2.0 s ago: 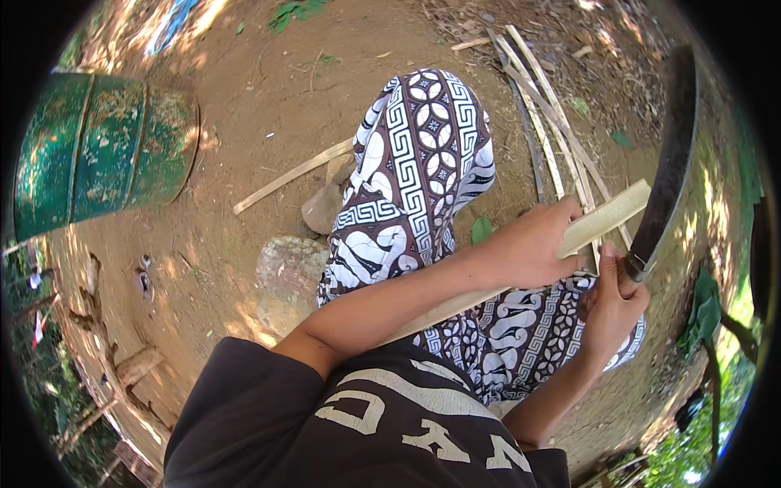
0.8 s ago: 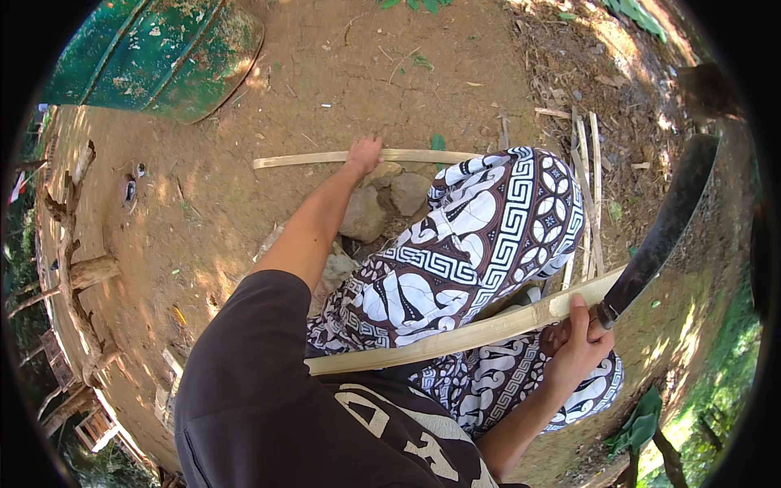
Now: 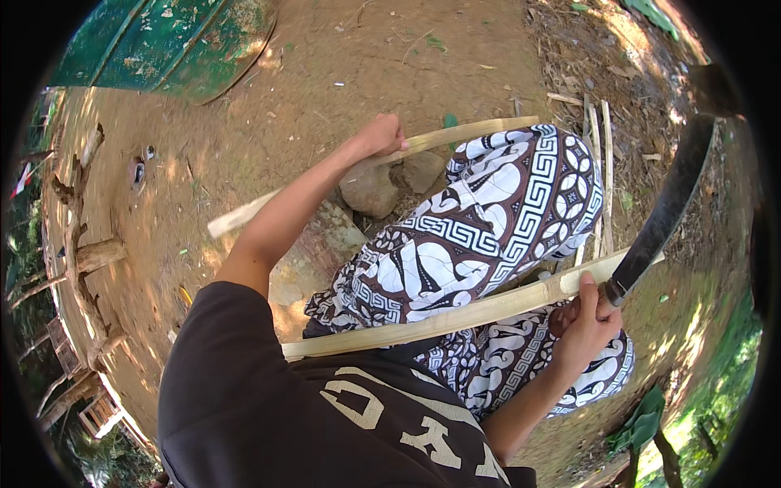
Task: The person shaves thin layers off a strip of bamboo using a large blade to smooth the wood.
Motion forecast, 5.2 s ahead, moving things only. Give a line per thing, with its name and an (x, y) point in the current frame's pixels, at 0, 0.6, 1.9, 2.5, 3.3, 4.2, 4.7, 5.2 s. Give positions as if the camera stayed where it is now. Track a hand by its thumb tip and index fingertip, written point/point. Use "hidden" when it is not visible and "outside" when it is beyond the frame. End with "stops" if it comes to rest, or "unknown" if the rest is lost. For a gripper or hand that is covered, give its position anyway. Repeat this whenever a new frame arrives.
large machete: (659, 226) (640, 231) (568, 192) (571, 206) (576, 190) (651, 258) (555, 207) (681, 336)
long wide bamboo strip: (476, 314) (508, 298) (552, 238) (554, 238) (554, 236) (562, 246) (557, 249) (556, 232)
tan bamboo strip: (384, 152) (556, 147) stops
left hand: (406, 143)/(394, 142) (438, 97)/(433, 96) (591, 226)/(575, 238) (595, 235)/(581, 244) (591, 233)/(579, 247) (584, 242)/(571, 257) (582, 245)/(570, 257) (578, 229)/(571, 241)
right hand: (590, 274)/(589, 302) (582, 277)/(579, 304) (593, 271)/(601, 273) (607, 264)/(610, 270) (603, 261)/(612, 265) (654, 316)/(656, 323) (597, 267)/(603, 274) (656, 348)/(648, 356)

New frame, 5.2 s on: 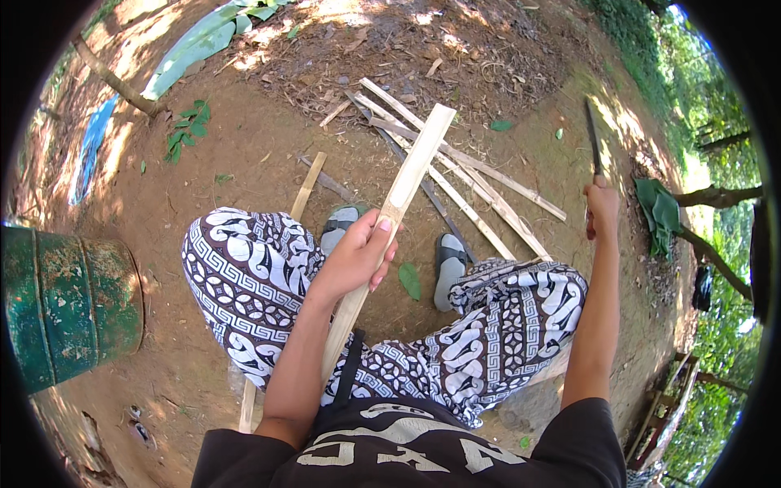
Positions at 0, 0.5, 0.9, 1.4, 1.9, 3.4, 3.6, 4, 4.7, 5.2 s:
large machete: (597, 152) (363, 198) (403, 145) (360, 201) (368, 204) (442, 136) (358, 244) (386, 221) (365, 229) (394, 201)
long wide bamboo strip: (378, 242) (361, 259) (358, 261) (376, 259) (376, 257) (373, 250) (368, 257) (373, 250) (369, 256) (378, 247)
left hand: (389, 222)/(400, 230) (391, 230)/(392, 240) (384, 232)/(390, 228) (383, 226)/(399, 248) (382, 229)/(392, 251) (399, 251)/(386, 252) (398, 255)/(393, 252) (393, 258)/(381, 254) (394, 256)/(387, 250) (401, 254)/(394, 242)
right hand: (587, 187)/(589, 199) (441, 218)/(450, 213) (469, 203)/(477, 205) (445, 228)/(455, 222) (460, 213)/(464, 206) (486, 197)/(495, 199) (440, 237)/(452, 233) (466, 207)/(477, 204) (446, 232)/(458, 225) (472, 202)/(479, 199)

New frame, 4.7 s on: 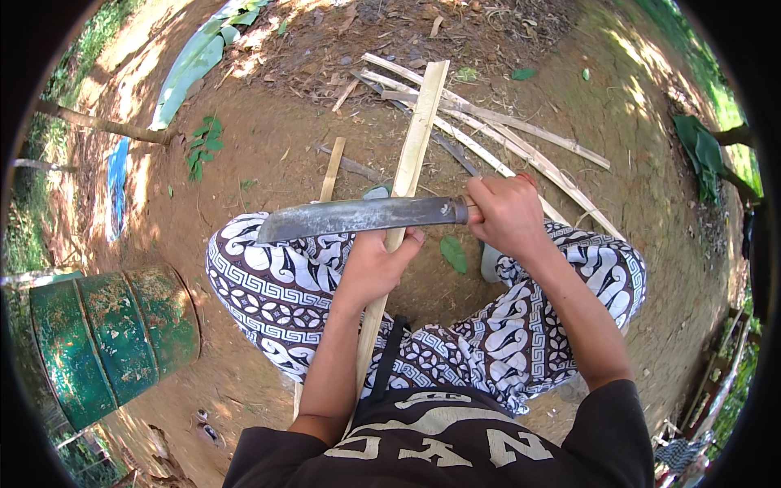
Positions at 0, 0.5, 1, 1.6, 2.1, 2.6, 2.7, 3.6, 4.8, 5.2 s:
large machete: (384, 213) (412, 177) (385, 222) (458, 108) (453, 100) (535, 60) (520, 65) (465, 90) (457, 74) (389, 162)
long wide bamboo strip: (393, 242) (399, 232) (396, 243) (401, 238) (399, 242) (380, 235) (381, 235) (376, 273) (406, 209) (399, 211)
left hand: (419, 238)/(411, 232) (425, 236)/(415, 223) (419, 243)/(412, 231) (426, 241)/(418, 225) (414, 251)/(408, 235) (405, 233)/(407, 214) (400, 228)/(407, 217) (374, 278)/(382, 289) (389, 207)/(411, 225) (387, 198)/(406, 214)
right hand: (473, 203)/(485, 194) (498, 165)/(505, 161) (475, 189)/(486, 187) (523, 136)/(531, 139) (521, 129)/(529, 128) (528, 118)/(536, 123) (520, 130)/(532, 137) (512, 174)/(531, 182) (524, 136)/(532, 140) (486, 184)/(495, 183)

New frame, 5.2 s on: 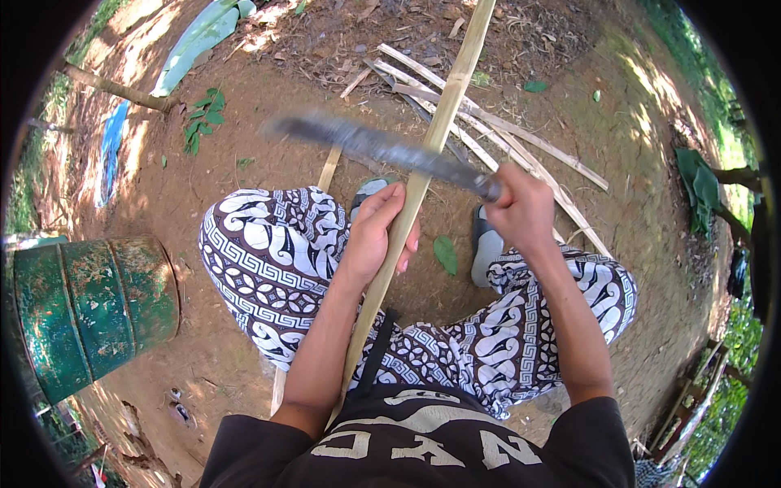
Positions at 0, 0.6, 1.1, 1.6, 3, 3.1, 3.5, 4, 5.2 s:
large machete: (403, 155) (348, 253) (501, 75) (423, 107) (369, 210) (369, 212) (372, 210) (437, 95) (375, 197)
long wide bamboo strip: (409, 205) (398, 221) (404, 225) (417, 221) (430, 189) (428, 189) (429, 187) (432, 201) (431, 185)
left hand: (399, 190)/(416, 209) (392, 184)/(413, 195) (397, 189)/(410, 209) (405, 183)/(426, 194) (414, 210)/(430, 228) (412, 211)/(429, 227) (412, 212)/(427, 228) (414, 217)/(425, 245) (409, 206)/(425, 231)
right hand: (495, 189)/(504, 189) (426, 243)/(444, 231) (536, 143)/(544, 152) (439, 185)/(475, 212) (457, 213)/(470, 206) (456, 212)/(470, 205) (461, 204)/(472, 201) (508, 155)/(515, 159) (475, 202)/(482, 199)

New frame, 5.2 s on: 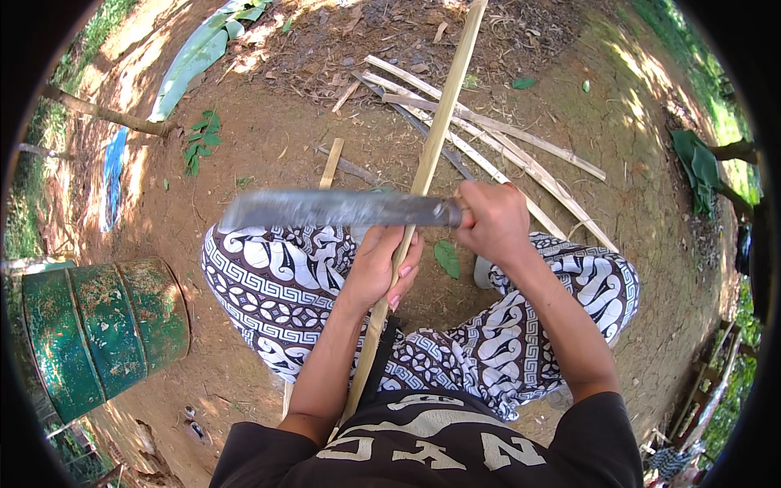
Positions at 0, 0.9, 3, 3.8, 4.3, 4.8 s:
large machete: (366, 209) (367, 196) (384, 188) (373, 221) (410, 144) (441, 112)
long wide bamboo strip: (419, 193) (408, 215) (410, 214) (418, 200) (418, 210) (427, 209)
left hand: (398, 215)/(417, 238) (391, 213)/(411, 239) (416, 235)/(415, 211) (428, 243)/(422, 225) (428, 245)/(412, 220) (431, 252)/(417, 226)
right hand: (465, 206)/(472, 202) (462, 200)/(474, 200) (474, 203)/(480, 200) (458, 216)/(468, 211) (490, 170)/(498, 173) (505, 156)/(513, 158)

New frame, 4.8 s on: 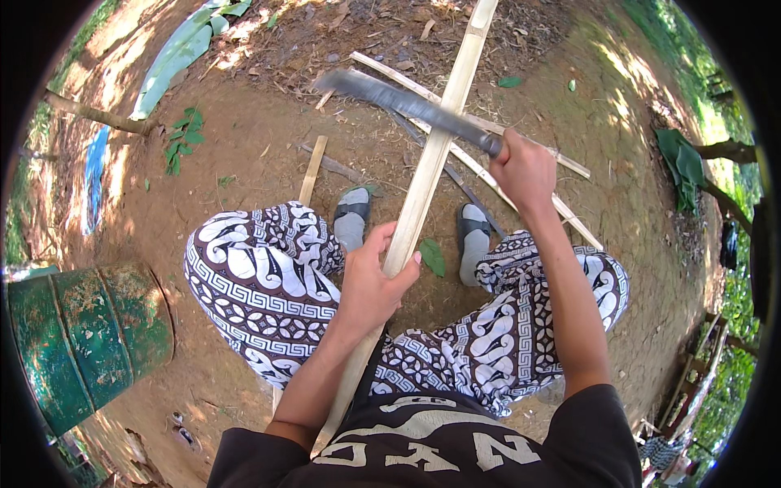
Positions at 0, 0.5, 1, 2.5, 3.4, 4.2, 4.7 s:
large machete: (427, 111) (429, 103) (448, 114) (370, 179) (407, 151) (440, 119) (520, 67)
left hand: (419, 254)/(404, 227) (410, 261)/(402, 239) (402, 274)/(401, 251) (410, 269)/(401, 253) (409, 289)/(401, 270) (412, 294)/(402, 276) (394, 244)/(420, 245)
right hand: (492, 155)/(500, 157) (500, 145)/(505, 146) (522, 132)/(529, 135) (466, 189)/(472, 189) (501, 162)/(508, 163) (522, 132)/(528, 137) (522, 141)/(532, 154)

